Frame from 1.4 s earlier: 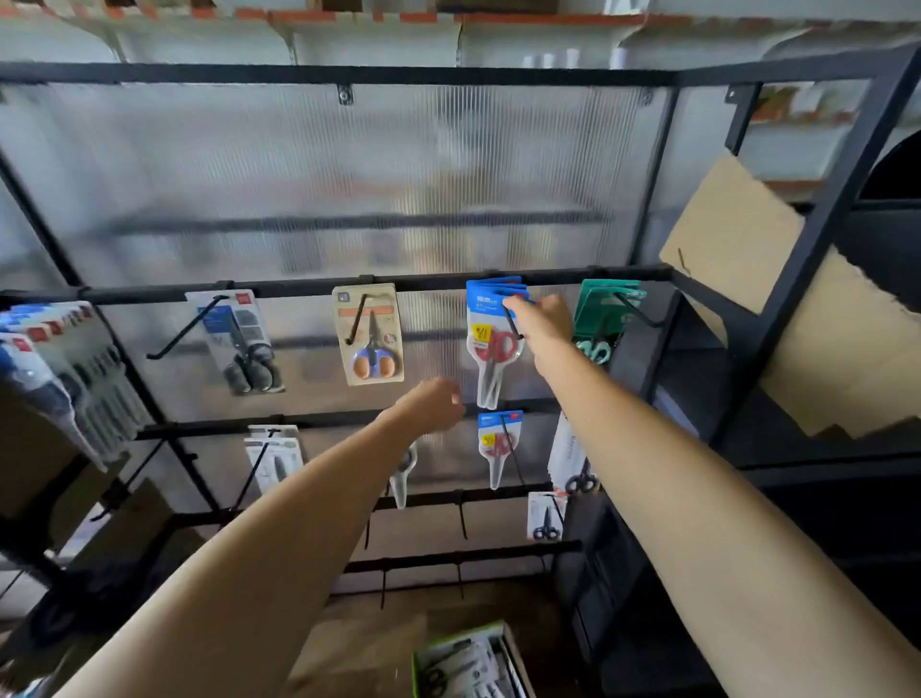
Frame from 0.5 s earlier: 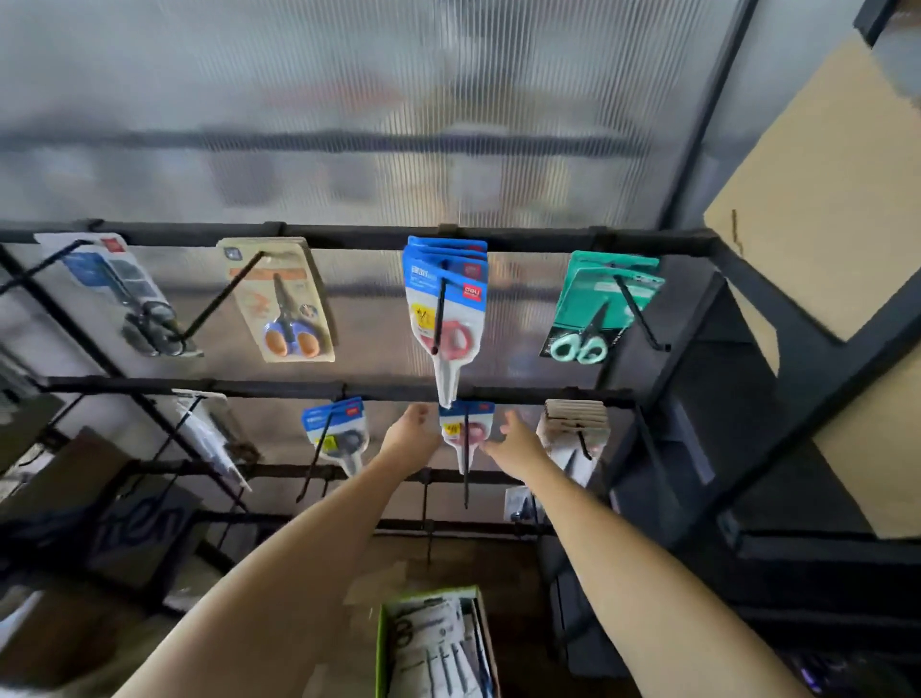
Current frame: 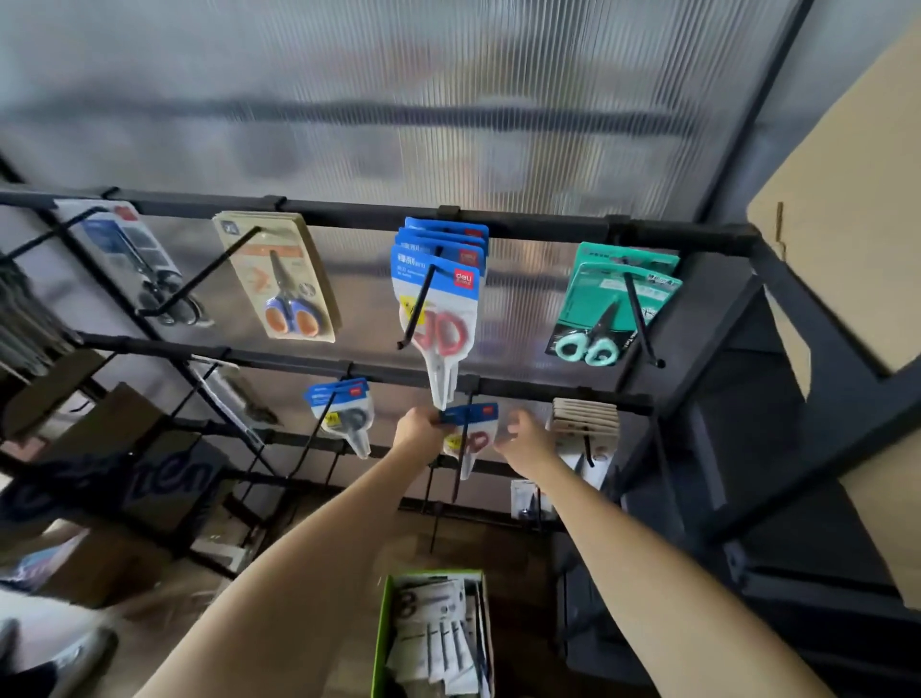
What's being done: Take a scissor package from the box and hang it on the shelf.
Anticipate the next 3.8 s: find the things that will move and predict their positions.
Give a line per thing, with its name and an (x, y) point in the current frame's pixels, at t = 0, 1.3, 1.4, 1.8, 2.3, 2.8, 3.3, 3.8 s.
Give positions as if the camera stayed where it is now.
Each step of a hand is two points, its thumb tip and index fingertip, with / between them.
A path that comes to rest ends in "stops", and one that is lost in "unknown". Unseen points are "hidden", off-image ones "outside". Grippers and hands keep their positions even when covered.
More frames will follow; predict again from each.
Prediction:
red scissors in blue-topped pack: (469, 436) (387, 465) (386, 457) (404, 447) (416, 412) (426, 339) (432, 335) (432, 335)
left hand: (450, 428)/(444, 425) (350, 392)/(360, 391) (348, 380)/(347, 390) (295, 335)/(302, 337) (335, 322)/(342, 324) (360, 370)/(366, 379) (475, 475)/(488, 475) (560, 467)/(546, 443)
right hand: (491, 439)/(507, 419) (385, 494)/(396, 440) (387, 439)/(399, 412) (417, 393)/(406, 393) (439, 344)/(434, 355) (443, 299)/(461, 324) (593, 519)/(592, 514) (607, 490)/(614, 476)

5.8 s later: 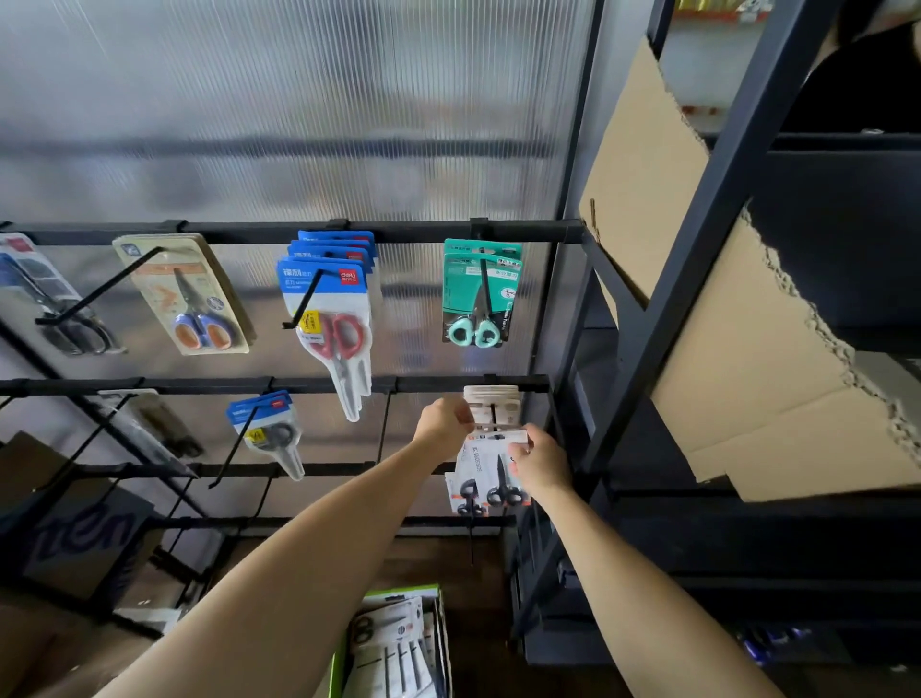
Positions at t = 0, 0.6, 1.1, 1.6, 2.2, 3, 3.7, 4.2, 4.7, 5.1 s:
black scissors in white-and-orange pack: (502, 471) (487, 541) (396, 633) (378, 668) (448, 595) (390, 535) (369, 539) (377, 471) (397, 434) (383, 412)
black scissors in white-and-orange pack: (468, 476) (433, 540) (325, 641) (306, 662) (372, 589) (339, 536) (278, 534) (340, 548) (380, 527) (383, 475)
left hand: (466, 425)/(469, 423) (425, 482)/(436, 487) (305, 583)/(327, 576) (293, 596)/(308, 593) (355, 542)/(370, 548) (324, 491)/(331, 492) (260, 475)/(270, 474) (333, 488)/(336, 486) (362, 472)/(364, 472) (356, 437)/(364, 437)
right hand: (514, 447)/(512, 439) (503, 516)/(512, 510) (406, 598)/(406, 593) (397, 629)/(400, 624) (468, 558)/(470, 556) (396, 500)/(405, 502) (392, 486)/(402, 488) (404, 436)/(412, 436) (411, 398)/(417, 403) (433, 444)/(426, 446)

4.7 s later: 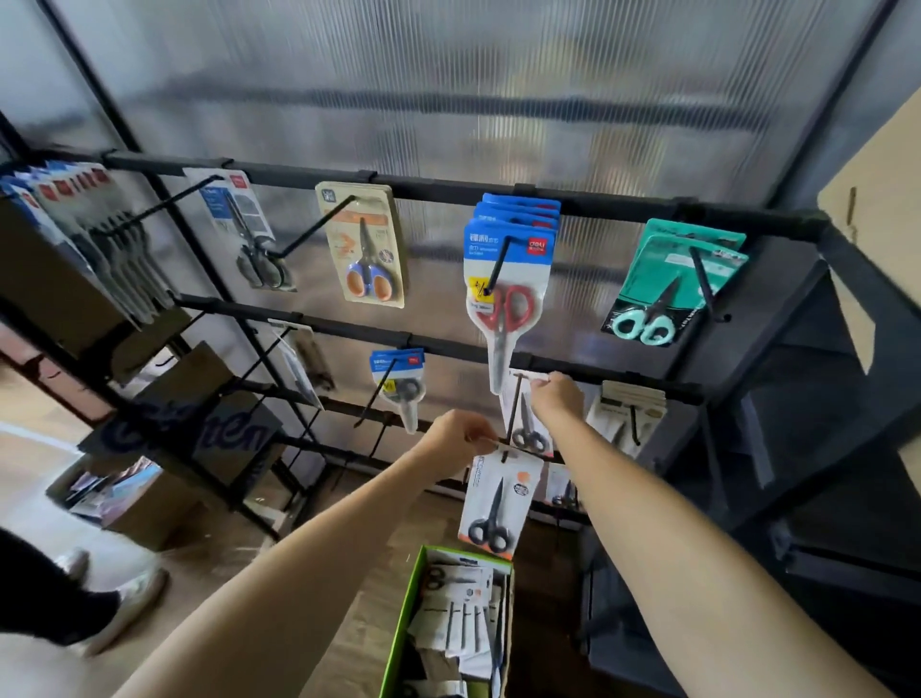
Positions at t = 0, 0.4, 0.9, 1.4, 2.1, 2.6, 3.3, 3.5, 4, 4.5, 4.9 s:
black scissors in white-and-orange pack: (527, 414) (517, 389) hidden hidden hidden hidden hidden hidden hidden hidden hidden
black scissors in white-and-orange pack: (499, 502) (506, 452) (515, 405) (515, 405) (515, 405) (515, 405) (515, 405) (515, 405) (515, 405) hidden hidden
black scissors in white-and-orange pack: (566, 488) (566, 488) (566, 488) (566, 488) (568, 507) (540, 560) (497, 529) (492, 524) (515, 456) (511, 414) (509, 410)
left hand: (491, 445)/(492, 445) (487, 409)/(494, 410) (495, 388)/(492, 385) (516, 494)/(516, 493) (529, 511)/(527, 504) (501, 518)/(501, 515) (444, 460)/(448, 449) (446, 461)/(446, 452) (475, 444)/(472, 435) (467, 435)/(463, 436) (434, 469)/(437, 463)
right hand: (543, 380)/(546, 386) (558, 432)/(551, 432) (565, 499)/(558, 505) (595, 510)/(588, 506) (580, 513)/(579, 510) (559, 545)/(556, 548) (522, 484)/(527, 485) (519, 479)/(524, 480) (533, 424)/(534, 428) (529, 412)/(536, 418) (488, 485)/(501, 486)

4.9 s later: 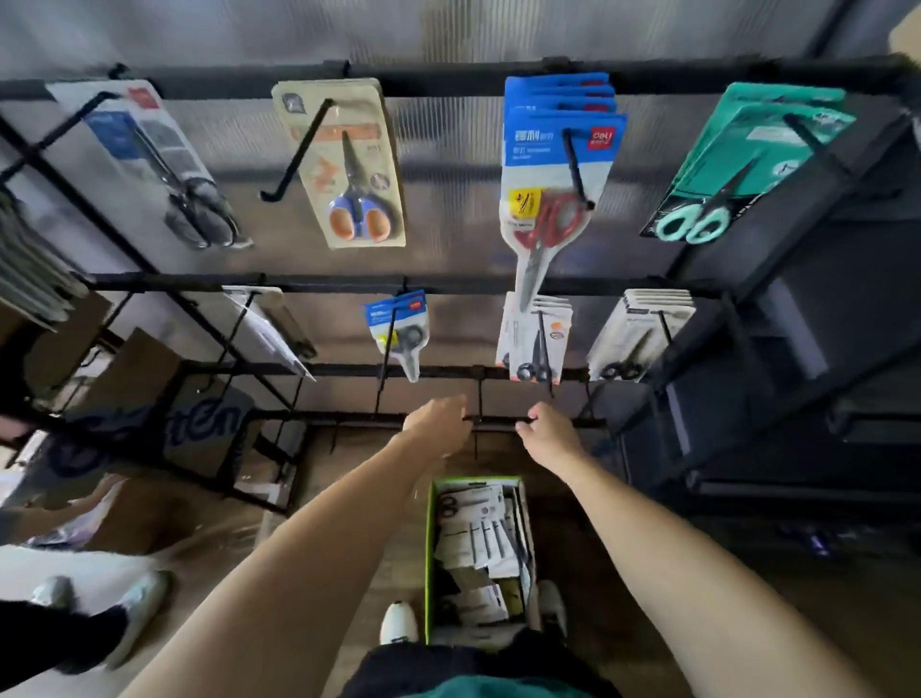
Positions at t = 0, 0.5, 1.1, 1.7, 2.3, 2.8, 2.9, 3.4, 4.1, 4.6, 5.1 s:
black scissors in white-and-orange pack: hidden hidden (465, 547) (465, 547) (461, 543) (464, 556) (467, 564) (490, 531) (464, 460) (465, 476) (475, 495)
black scissors in plain white pack: (473, 604) (473, 604) (473, 604) (473, 604) (470, 603) (473, 595) (480, 597) (526, 593) (539, 542) (536, 551) (521, 550)
left hand: (465, 419)/(464, 412) (465, 522)/(468, 515) (480, 593)/(480, 581) (461, 572)/(465, 559) (456, 565)/(465, 534) (453, 566)/(459, 562) (459, 569)/(461, 567) (475, 516)/(483, 490) (434, 448)/(439, 421) (429, 478)/(442, 460) (458, 518)/(497, 486)
right hand: (520, 422)/(530, 420) (520, 587)/(530, 586) (506, 632)/(513, 627) (479, 615)/(489, 611) (489, 610)/(490, 604) (482, 600)/(483, 598) (489, 601)/(491, 596) (542, 561)/(546, 583) (556, 489)/(569, 508) (563, 502)/(567, 521) (563, 505)/(566, 523)

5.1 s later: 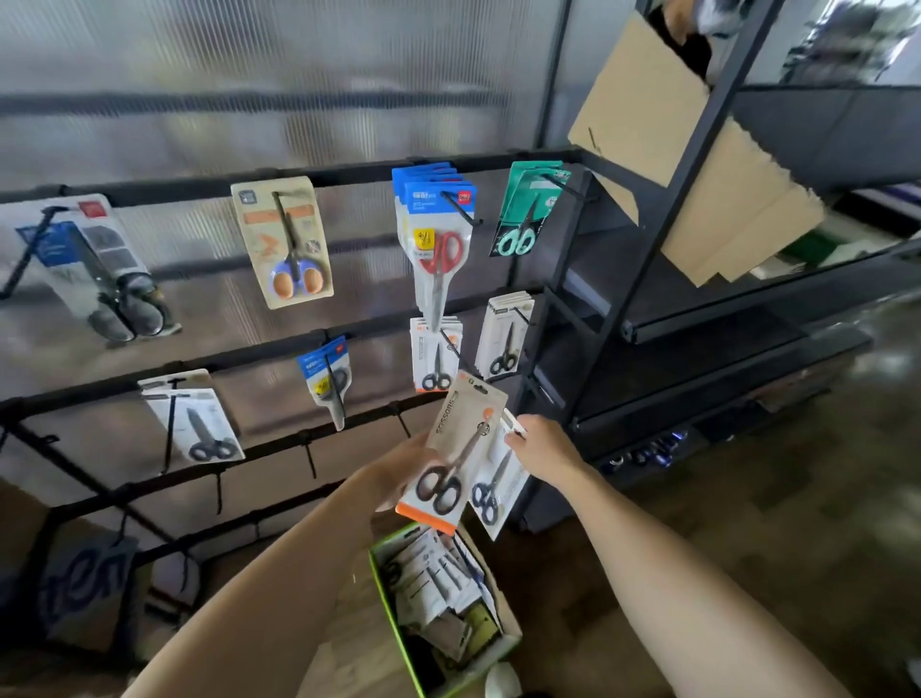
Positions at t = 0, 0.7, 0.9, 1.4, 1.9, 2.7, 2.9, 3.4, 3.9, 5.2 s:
black scissors in white-and-orange pack: (452, 453) (457, 427) (464, 423) (462, 422) (440, 391) (439, 356) stops
black scissors in plain white pack: (498, 478) (498, 439) (503, 437) (495, 422) (485, 410) (482, 419) (486, 429) (496, 431) (513, 379) (494, 363)
left hand: (446, 475)/(464, 443) (450, 440)/(462, 416) (456, 435)/(464, 407) (452, 429)/(458, 418) (436, 391)/(428, 394) (424, 385)/(425, 386) (448, 400)/(453, 394) (495, 388)/(494, 393) (513, 338)/(522, 339) (501, 322)/(497, 321)
right hand: (512, 434)/(518, 446) (506, 397)/(517, 405) (513, 395)/(526, 401) (502, 380)/(511, 387) (498, 365)/(500, 372) (488, 376)/(499, 383) (485, 388)/(504, 390) (529, 381)/(527, 382) (567, 337)/(562, 328) (550, 350)/(549, 343)

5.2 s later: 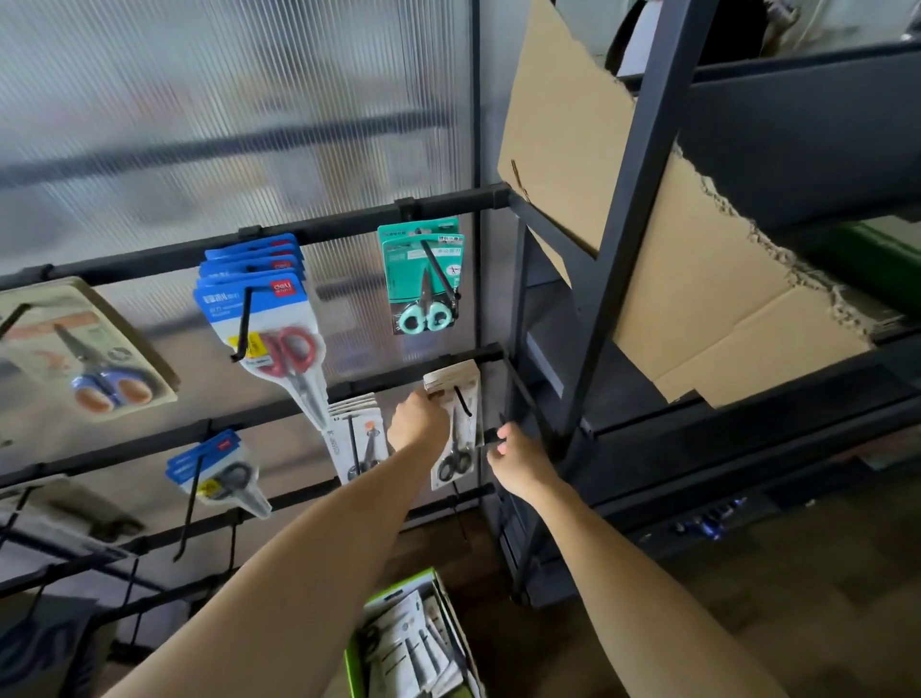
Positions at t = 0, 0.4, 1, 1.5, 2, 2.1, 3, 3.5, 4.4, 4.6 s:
black scissors in plain white pack: (455, 436) (459, 414) stops
black scissors in white-and-orange pack: (391, 626) (391, 626) (391, 626) (391, 626) (391, 626) (399, 618) (399, 630) (393, 643) (320, 594) (307, 588)
white scissor pack with printed back: (394, 674) (394, 674) (394, 674) (394, 674) (394, 674) (402, 679) outside (439, 689) (402, 595) (365, 612)
left hand: (427, 409)/(430, 404) (459, 486)/(453, 490) (414, 659)/(411, 640) (408, 692)/(403, 685) (404, 653)/(400, 641) (407, 646)/(400, 617) (396, 641)/(400, 628) (390, 628)/(381, 615) (300, 576)/(285, 580) (279, 570)/(263, 591)
right hand: (493, 447)/(500, 432) (496, 510)/(506, 500) (444, 697)/outside outside outside (407, 694)/(417, 697) outside outside (413, 686)/(403, 644) (370, 697)/(367, 655)

